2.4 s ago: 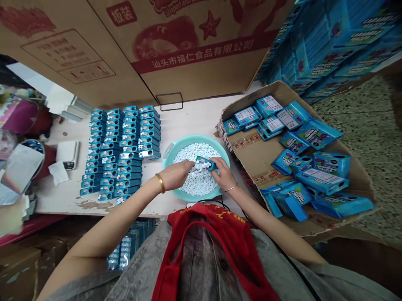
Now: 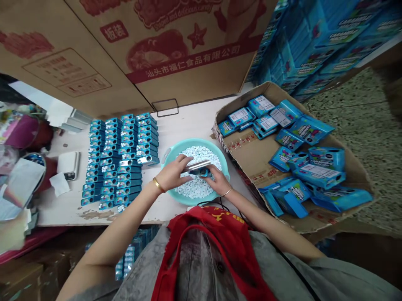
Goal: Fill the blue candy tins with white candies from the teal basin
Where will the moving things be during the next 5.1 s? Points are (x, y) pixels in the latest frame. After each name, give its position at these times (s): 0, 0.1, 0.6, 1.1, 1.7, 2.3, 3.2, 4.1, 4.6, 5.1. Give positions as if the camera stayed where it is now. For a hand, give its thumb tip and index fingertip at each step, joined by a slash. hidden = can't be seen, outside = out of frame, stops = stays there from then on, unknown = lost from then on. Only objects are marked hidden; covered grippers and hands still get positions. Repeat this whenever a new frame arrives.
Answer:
metal scoop: (198, 165) (197, 168) (136, 163) (146, 169) (181, 167) (186, 169) (196, 172) (194, 172) (194, 173) (198, 165)
blue candy tin: (200, 171) (198, 173) (146, 163) (147, 173) (146, 168) stops
blue candy tin: (312, 130) (312, 130) (302, 118) (257, 147) (220, 175) (227, 169) (205, 171) (217, 158) (214, 163) (208, 167)
left hand: (189, 177)/(193, 164) (191, 178)/(194, 167) (138, 171)/(141, 162) (143, 176)/(144, 170) (177, 174)/(180, 170) (197, 186)/(203, 179) (185, 178)/(192, 171) (195, 183)/(201, 176) (185, 181)/(190, 173) (192, 172)/(197, 172)
right hand: (201, 177)/(199, 168) (197, 179)/(196, 169) (284, 106)/(299, 108) (254, 145)/(264, 142) (226, 170)/(224, 166) (235, 170)/(232, 165) (213, 177)/(209, 169) (215, 168)/(222, 162) (218, 170)/(219, 162) (214, 173)/(210, 165)

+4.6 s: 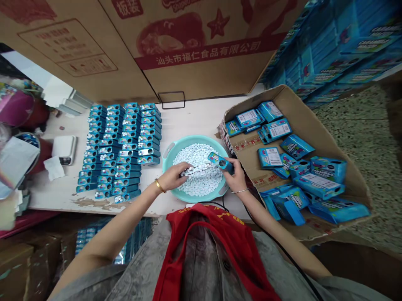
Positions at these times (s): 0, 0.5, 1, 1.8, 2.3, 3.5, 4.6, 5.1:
metal scoop: (198, 170) (205, 163) (198, 159) (198, 168) (205, 163) (200, 173) (205, 161) (140, 171)
blue candy tin: (220, 162) (213, 166) (218, 160) (216, 162) (212, 166) (219, 158) (206, 169) (143, 177)
left hand: (188, 177)/(194, 170) (198, 169)/(202, 170) (189, 166)/(194, 164) (191, 174)/(197, 168) (195, 169)/(200, 168) (192, 180)/(196, 173) (198, 173)/(202, 161) (140, 180)/(139, 174)
right hand: (223, 170)/(225, 161) (218, 173)/(215, 164) (220, 168)/(223, 160) (220, 169)/(220, 161) (217, 173)/(215, 164) (219, 166)/(224, 161) (204, 175)/(206, 164) (271, 168)/(268, 153)

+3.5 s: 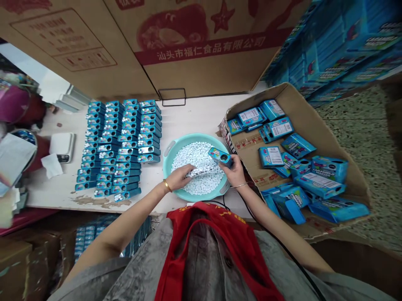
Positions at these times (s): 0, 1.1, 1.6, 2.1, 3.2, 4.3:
metal scoop: (201, 171) (206, 160) (140, 169) (148, 161) (183, 153) (203, 167)
blue candy tin: (220, 156) (206, 168) (143, 175) (146, 166) (148, 164) (148, 164)
blue candy tin: (271, 156) (271, 156) (271, 157) (271, 146) (232, 187) (212, 166)
left hand: (193, 179)/(197, 171) (199, 172)/(203, 159) (140, 179)/(139, 172) (150, 170)/(148, 163) (178, 161)/(181, 158) (190, 173)/(196, 169)
right hand: (220, 164)/(226, 159) (205, 173)/(207, 163) (272, 167)/(269, 152) (267, 153)/(276, 144) (231, 178)/(229, 175) (216, 172)/(212, 161)

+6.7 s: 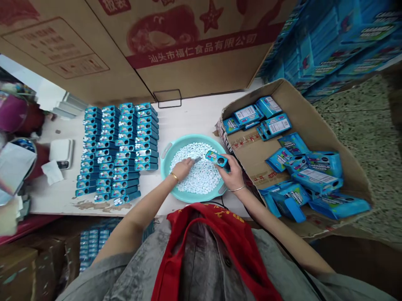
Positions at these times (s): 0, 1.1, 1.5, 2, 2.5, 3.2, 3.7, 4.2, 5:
metal scoop: (196, 160) (202, 164) (193, 154) (195, 160) (198, 169) (204, 170) (134, 173) (140, 168) (170, 168)
blue candy tin: (217, 159) (209, 167) (214, 159) (218, 157) (210, 162) (205, 177) (144, 175) (147, 171) hidden
blue candy tin: (324, 163) (324, 163) (324, 163) (324, 163) (324, 163) (324, 163) (324, 163) (314, 168) (232, 171)
left hand: (188, 167)/(194, 163) (194, 173)/(201, 169) (184, 160)/(188, 157) (200, 185)/(206, 179) (188, 177)/(193, 170) (194, 185)/(197, 167) (135, 182)/(133, 177) (146, 179)/(147, 167) (195, 182)/(203, 176)
right hand: (217, 165)/(219, 156) (213, 172)/(208, 163) (215, 165)/(216, 157) (217, 164)/(221, 154) (214, 168)/(211, 159) (201, 179)/(201, 170) (285, 142)/(295, 136) (297, 158)/(307, 156) (233, 173)/(236, 166)

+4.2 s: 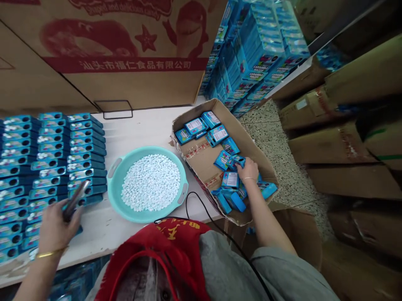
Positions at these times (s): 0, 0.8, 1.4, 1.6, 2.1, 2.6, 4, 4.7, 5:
metal scoop: (76, 199) (119, 192) (154, 187) (156, 187) (145, 171) hidden (155, 179) (151, 185) (151, 182)
blue candy tin: (246, 169) (183, 183) (164, 181) (160, 184) (166, 175) (174, 170) (166, 172) (163, 176) (160, 182)
left hand: (86, 212)/(87, 196) (155, 201)/(164, 193) (138, 196)/(147, 189) (140, 196)/(149, 191) (135, 181)/(143, 175) (158, 204)/(164, 194) (146, 190)/(154, 184) (137, 198)/(146, 186) (138, 195)/(150, 183)
right hand: (236, 163)/(242, 160) (187, 185)/(190, 178) (174, 186)/(168, 176) (173, 188)/(164, 178) (173, 182)/(171, 172) (175, 178)/(179, 167) (171, 179)/(171, 169) (172, 182)/(167, 172) (169, 187)/(160, 178)

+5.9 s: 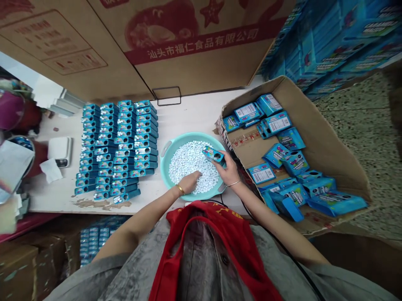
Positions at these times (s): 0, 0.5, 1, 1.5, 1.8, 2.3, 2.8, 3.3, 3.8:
metal scoop: (198, 167) (198, 170) (200, 165) (200, 168) (154, 171) (140, 176) (195, 154) (193, 159) (190, 166)
blue candy tin: (214, 155) (211, 156) (203, 164) (200, 175) (158, 180) (145, 177) (142, 180) stops
blue candy tin: (261, 173) (261, 173) (261, 173) (261, 173) (261, 173) (257, 170) (283, 158) (239, 182) (214, 164)
left hand: (194, 183)/(203, 176) (188, 178)/(192, 171) (191, 172)/(196, 170) (195, 179)/(194, 166) (156, 187)/(151, 179) (143, 183)/(135, 175) (188, 163)/(192, 158) (197, 184)/(204, 177) (183, 173)/(189, 166)
right hand: (214, 162)/(217, 152) (214, 163)/(214, 153) (208, 170)/(204, 160) (198, 178)/(197, 169) (207, 171)/(205, 162) (253, 177)/(262, 161) (304, 155)/(273, 149) (249, 178)/(229, 174) (214, 171)/(214, 162)

